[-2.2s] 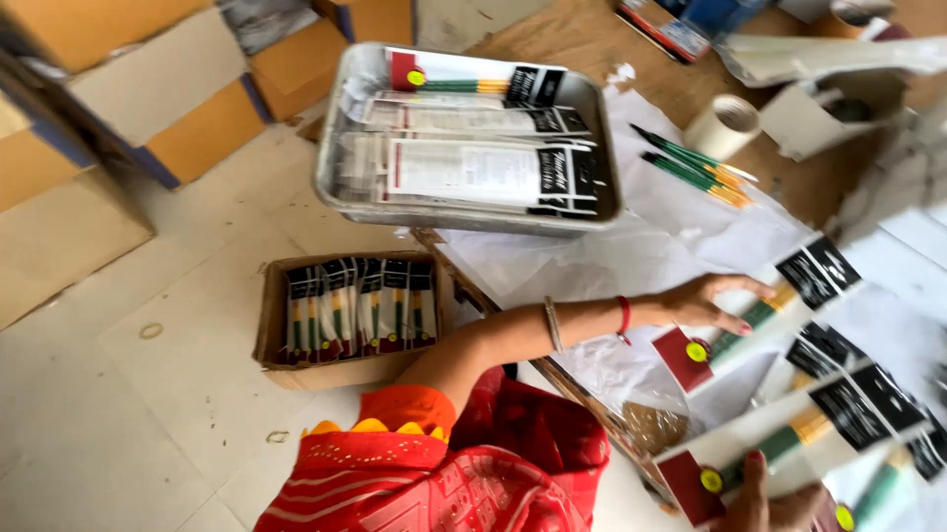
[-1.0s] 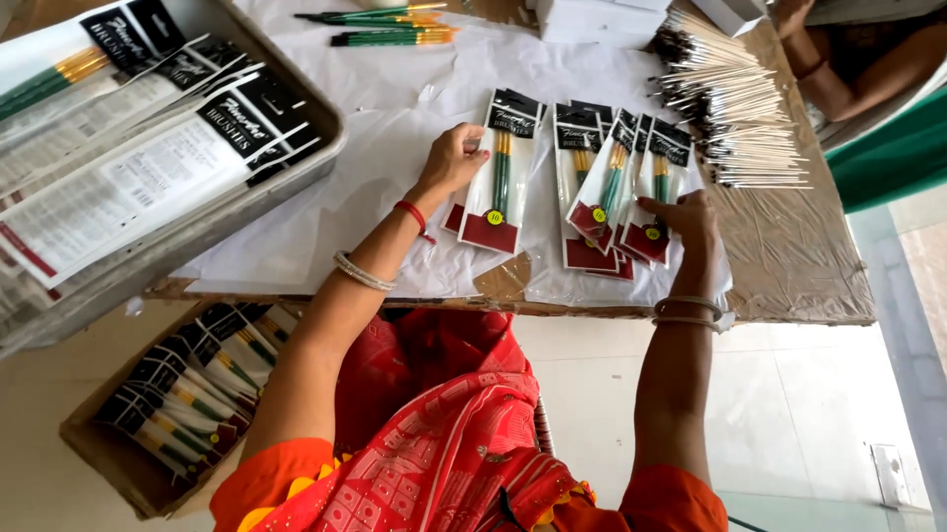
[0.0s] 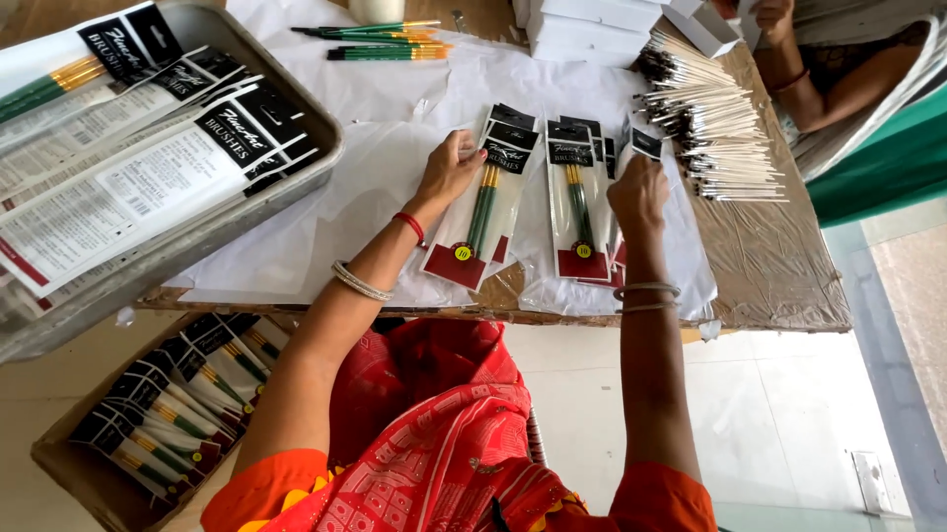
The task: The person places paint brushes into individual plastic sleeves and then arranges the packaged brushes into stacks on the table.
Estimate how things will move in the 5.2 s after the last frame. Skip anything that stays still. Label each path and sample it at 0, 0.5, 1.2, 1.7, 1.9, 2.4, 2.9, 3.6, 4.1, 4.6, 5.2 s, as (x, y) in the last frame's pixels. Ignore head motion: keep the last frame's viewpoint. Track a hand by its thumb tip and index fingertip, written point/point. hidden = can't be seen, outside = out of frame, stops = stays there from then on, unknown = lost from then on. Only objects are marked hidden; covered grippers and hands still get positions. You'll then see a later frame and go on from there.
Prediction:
green brush packet with black header: (141, 192) (141, 192) (141, 192) (141, 192) (141, 192) (141, 192) (141, 192) (141, 192) (141, 192) (134, 148) (431, 279)
green brush packet with black header: (482, 204) (428, 249) (428, 249) (428, 249) (428, 249) (428, 249) (428, 249) hidden hidden hidden hidden
green brush packet with black header: (636, 163) (488, 177) (497, 205) (497, 205) hidden hidden hidden hidden hidden hidden hidden
green brush packet with black header: hidden (635, 175) (470, 185) (467, 190) (454, 206) (454, 206) hidden hidden hidden hidden hidden
green brush packet with black header: (577, 199) (577, 199) (555, 197) (581, 165) (505, 176) (493, 185) (506, 207) hidden hidden hidden hidden
green brush packet with black header: hidden hidden hidden hidden (571, 198) (586, 166) (474, 179) (472, 205) (551, 229) (583, 216) (583, 216)
green brush packet with black header: hidden hidden hidden hidden hidden (591, 248) (591, 200) (497, 202) (570, 244) (601, 253) (601, 253)
left hand: (484, 154)/(468, 131) (483, 161)/(464, 126) (470, 130)/(466, 140) (474, 147)/(458, 129) (463, 121)/(461, 112) (486, 150)/(468, 120) (481, 134)/(464, 120) (513, 132)/(481, 114) (369, 118)/(361, 92) (51, 174)/(6, 133) (399, 301)/(360, 221)
right hand: (622, 181)/(631, 173) (591, 184)/(625, 178) (538, 166)/(558, 173) (575, 163)/(597, 157) (550, 147)/(567, 143) (575, 174)/(603, 171) (578, 200)/(625, 189) (520, 186)/(542, 166) (534, 191)/(567, 149) (300, 290)/(274, 241) (423, 293)/(428, 257)

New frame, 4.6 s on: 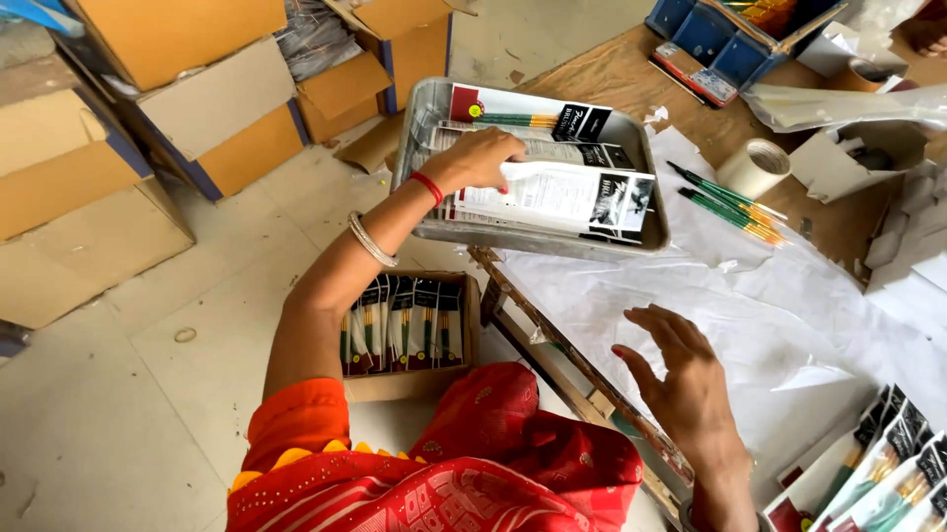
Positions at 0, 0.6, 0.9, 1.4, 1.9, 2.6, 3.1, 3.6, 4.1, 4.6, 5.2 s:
green brush packet with black header: (555, 199) (718, 433) (662, 439) (691, 447) (759, 483) (699, 461) (729, 460) (880, 507) stops
green brush packet with black header: (525, 115) (525, 115) (525, 115) (525, 115) (525, 115) (525, 115) (525, 115) (505, 104) (678, 50) (686, 434) (684, 455)
left hand: (509, 188)/(513, 159) (729, 433)/(762, 363) (695, 413)/(699, 414) (700, 424)/(722, 413) (693, 442)/(731, 421) (696, 395)/(712, 401) (720, 381)/(743, 386) (452, 77)/(455, 75) (734, 148)/(734, 155) (733, 393)/(779, 381) (708, 436)/(733, 427)
right hand: (615, 357)/(630, 316) (687, 433)/(711, 410) (663, 453)/(671, 436) (722, 429)/(741, 411) outside/(829, 515) (759, 441)/(757, 436) (732, 457)/(739, 446) (784, 490)/(790, 446) (808, 444)/(818, 408) (699, 455)/(695, 441) (724, 433)/(744, 416)

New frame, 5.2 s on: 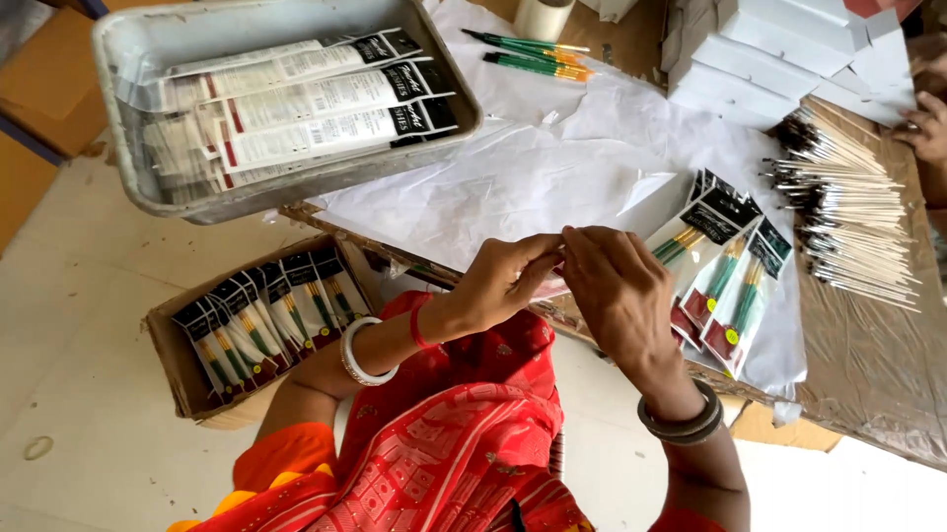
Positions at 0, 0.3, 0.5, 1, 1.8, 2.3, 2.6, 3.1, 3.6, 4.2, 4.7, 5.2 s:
green brush packet with black header: (545, 288) (556, 281) (553, 276) (516, 298) (539, 273) (707, 263) stops
green brush packet with black header: (281, 68) (281, 68) (281, 68) (281, 68) (281, 68) (290, 58) (290, 66) (430, 65) (551, 286) (559, 285) (564, 328) (552, 313)
left hand: (554, 262)/(569, 244) (527, 278)/(546, 253) (528, 257)/(543, 232) (523, 239)/(524, 228) (503, 202)/(515, 202) (264, 51)/(256, 42) (256, 63)/(255, 43) (405, 66)/(411, 54) (521, 220)/(540, 184) (567, 255)/(587, 235) (558, 289)/(585, 267) (566, 251)/(572, 241)
right hand: (562, 253)/(569, 230) (661, 267)/(658, 255) (610, 314)/(599, 293) (586, 247)/(586, 244) (581, 277)/(582, 255) (673, 297)/(673, 260) (640, 316)/(639, 284) (679, 277)/(673, 226) (554, 301)/(550, 298) (582, 251)/(593, 225) (783, 368)/(782, 349) (629, 269)/(630, 267)

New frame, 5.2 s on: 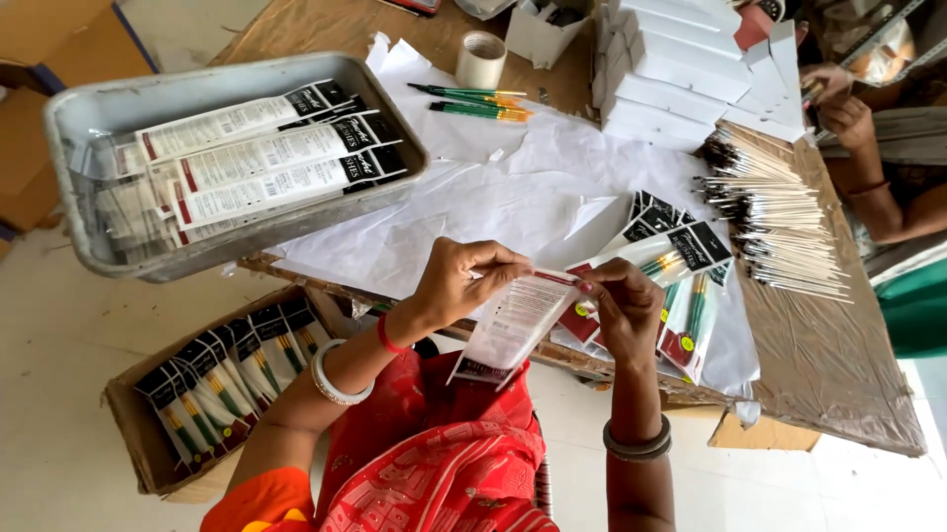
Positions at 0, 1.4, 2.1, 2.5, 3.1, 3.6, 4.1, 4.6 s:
green brush packet with black header: (515, 325) (630, 251) stops
green brush packet with black header: (237, 124) (267, 119) (536, 320) (520, 316) (506, 307) (497, 328) (486, 313) (499, 301)
left hand: (520, 265)/(526, 256) (242, 128)/(244, 118) (496, 272)/(513, 242) (526, 292)/(539, 284) (496, 286)/(517, 273) (510, 284)/(518, 275) (483, 249)/(494, 248) (486, 247)/(500, 236)
right hand: (585, 279)/(586, 277) (599, 306)/(594, 270) (516, 345)/(520, 325) (573, 308)/(589, 289) (677, 287)/(680, 273) (566, 301)/(569, 296) (555, 263)/(546, 260) (516, 287)/(521, 275)

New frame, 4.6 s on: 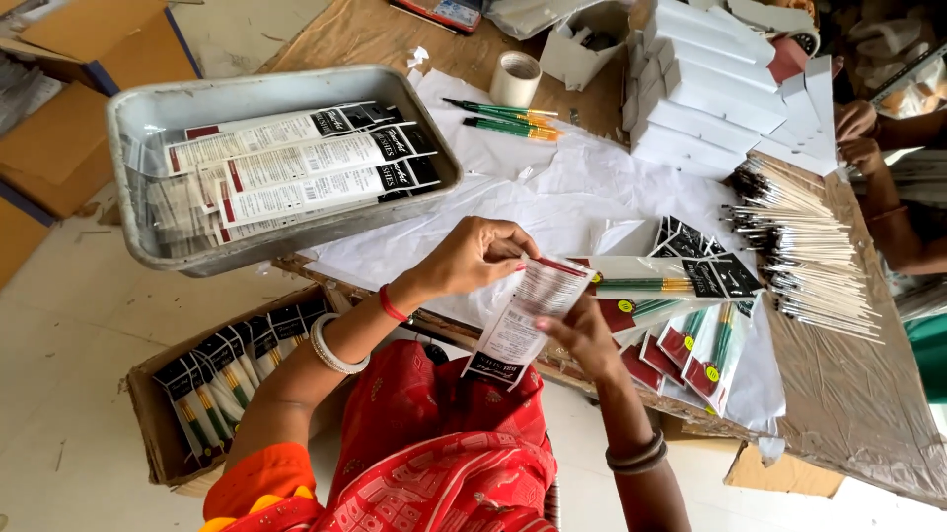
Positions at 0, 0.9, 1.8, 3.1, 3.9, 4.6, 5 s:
green brush packet with black header: (528, 319) (653, 288) (630, 255) stops
green brush packet with black header: (326, 192) (359, 131) (558, 342) (530, 342) (570, 317) (663, 293) (663, 293)
green brush packet with black header: hidden hidden (275, 138) (275, 138) (275, 138) (299, 130) (394, 149)
left hand: (520, 264)/(536, 255) (329, 151)/(322, 131) (567, 311)/(590, 296) (536, 287)/(542, 281) (499, 237)/(521, 232) (265, 152)/(254, 120) (410, 158)/(404, 167)
right hand: (544, 307)/(550, 295) (570, 325)/(568, 295) (619, 326)/(640, 310) (597, 299)/(597, 301) (598, 329)/(601, 312) (632, 347)/(638, 317) (534, 325)/(565, 267)

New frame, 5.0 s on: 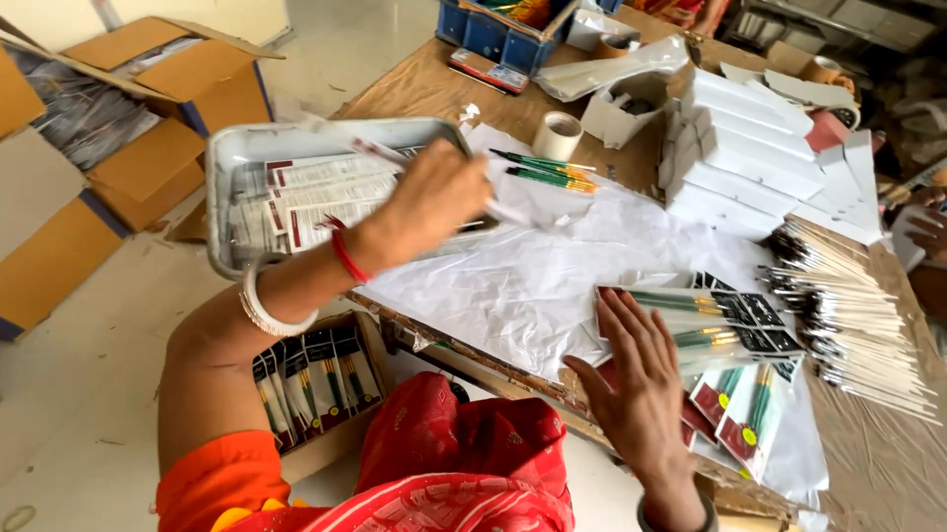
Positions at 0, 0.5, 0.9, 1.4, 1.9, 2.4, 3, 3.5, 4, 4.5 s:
green brush packet with black header: (451, 185) (564, 369) (556, 352) (552, 381) (547, 362) (536, 357) (747, 357) (666, 322) stops
green brush packet with black header: (348, 219) (348, 219) (348, 219) (348, 219) (348, 219) (348, 219) (348, 219) (384, 220) (439, 226) (559, 403)
left hand: (463, 194)/(456, 201) (588, 321)/(593, 300) (591, 328)/(607, 306) (568, 333)/(591, 317) (562, 312)/(562, 309) (539, 289)/(549, 287) (426, 183)/(434, 171) (354, 236)/(339, 200) (426, 231)/(433, 229) (574, 340)/(587, 323)
right hand: (569, 358)/(603, 303) (567, 399)/(558, 403) (617, 321)/(626, 303) (752, 374)/(746, 367) (610, 336)/(610, 332) (609, 312)/(597, 305) (687, 368)/(702, 336) (595, 398)/(593, 361) (538, 355)/(561, 311) (550, 409)/(547, 396)

